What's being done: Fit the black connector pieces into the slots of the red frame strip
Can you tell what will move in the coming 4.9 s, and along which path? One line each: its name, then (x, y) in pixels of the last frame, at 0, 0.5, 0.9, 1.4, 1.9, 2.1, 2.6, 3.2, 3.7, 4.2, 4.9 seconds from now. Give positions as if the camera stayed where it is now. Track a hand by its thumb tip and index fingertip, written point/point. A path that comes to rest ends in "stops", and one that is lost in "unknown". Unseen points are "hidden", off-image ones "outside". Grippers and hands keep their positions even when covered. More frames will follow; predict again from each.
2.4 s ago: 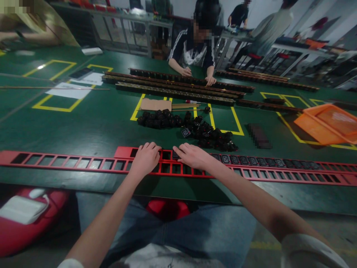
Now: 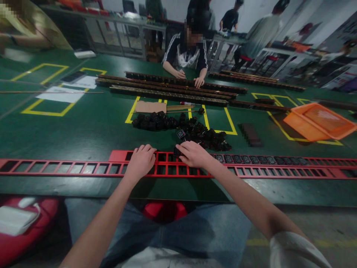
red slotted frame strip: (230, 159) (232, 160) (226, 160) (214, 158) (212, 158) (212, 157) (209, 157) stops
black square connector piece: (178, 151) (179, 153) (175, 155) (171, 155) stops
left hand: (154, 154)/(157, 150) (154, 152)/(156, 153) (148, 151)/(150, 153) (136, 150)/(139, 151) (134, 149)/(137, 150) (135, 149)/(137, 150) (137, 149)/(140, 150) (168, 160)/(171, 153) stops
right hand: (180, 157)/(176, 147) (181, 158)/(175, 147) (177, 160)/(172, 149) (173, 160)/(169, 150) (176, 160)/(171, 150) (176, 160)/(170, 152) (175, 161)/(171, 151) (174, 161)/(172, 151) stops

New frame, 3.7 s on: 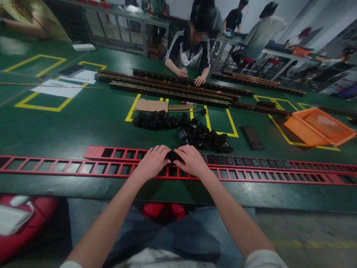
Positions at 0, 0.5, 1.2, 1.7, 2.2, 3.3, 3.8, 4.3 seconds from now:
red slotted frame strip: (209, 159) (209, 159) (209, 159) (209, 159) (215, 160) stops
black square connector piece: (182, 134) (182, 134) (182, 134) (182, 134) (182, 134) (170, 152) (169, 155) (171, 157)
right hand: (174, 161)/(173, 151) (174, 160)/(173, 152) (174, 160)/(174, 153) (174, 162)/(175, 154) (188, 146)/(186, 143) (168, 157)/(169, 143) (171, 158)/(167, 149) (173, 162)/(169, 152)

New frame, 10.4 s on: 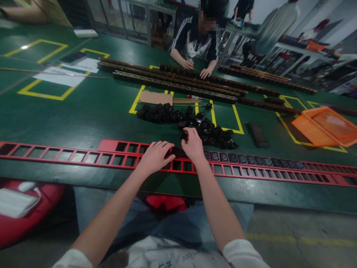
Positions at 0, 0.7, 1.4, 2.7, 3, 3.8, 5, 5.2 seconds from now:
red slotted frame strip: (223, 157) (223, 157) (223, 157) (231, 156) stops
black square connector piece: (184, 136) (169, 144) (169, 149) (168, 147) (168, 148) (172, 148) stops
left hand: (174, 155)/(175, 147) (170, 150)/(169, 139) (171, 153)/(172, 141) (170, 152)/(169, 143) (169, 153)/(170, 144) (173, 156)/(171, 145) (172, 154)/(176, 144) (172, 153)/(175, 145)
right hand: (185, 140)/(183, 131) (179, 147)/(173, 144) (192, 142)/(188, 142) (179, 151)/(178, 146) (179, 153)/(178, 146) (177, 153)/(174, 144) stops

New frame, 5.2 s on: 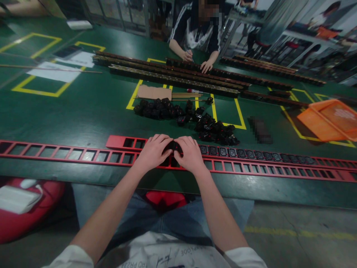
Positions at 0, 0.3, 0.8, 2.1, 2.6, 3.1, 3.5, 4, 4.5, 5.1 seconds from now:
right hand: (177, 151)/(173, 142) (175, 151)/(172, 141) (176, 152)/(172, 143) (174, 150)/(172, 142) (174, 151)/(172, 143) (174, 150)/(172, 143) (174, 150)/(174, 140) (182, 149)/(182, 140) (212, 160)/(219, 149) (223, 157)/(229, 149)

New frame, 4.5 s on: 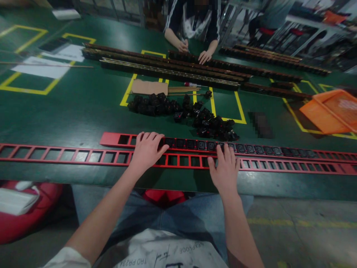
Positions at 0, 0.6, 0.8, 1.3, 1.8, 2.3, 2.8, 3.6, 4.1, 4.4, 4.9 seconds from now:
red slotted frame strip: (230, 148) (230, 148) (230, 148) (230, 148) (230, 148) (235, 149) stops
black square connector piece: (170, 142) (170, 142) (170, 142) (170, 142) (170, 142) (171, 144) (176, 145) stops
black square connector piece: hidden hidden hidden (187, 122) (187, 122) (187, 122) (187, 122) (187, 122) (180, 122) (179, 123) (180, 127)
left hand: (168, 145)/(165, 137) (168, 144)/(165, 137) (168, 144)/(165, 137) (166, 145)/(168, 136) (169, 145)/(171, 137) (157, 145)/(156, 135) (157, 146)/(158, 137) stops
right hand: (211, 157)/(218, 145) (222, 154)/(228, 145) (218, 154)/(225, 145) (180, 142)/(178, 139) (179, 143)/(178, 139) (173, 145)/(172, 138) (173, 148)/(174, 139) (202, 131)/(197, 123) (180, 125)/(178, 120) (179, 127)/(181, 127) (177, 129)/(178, 125)

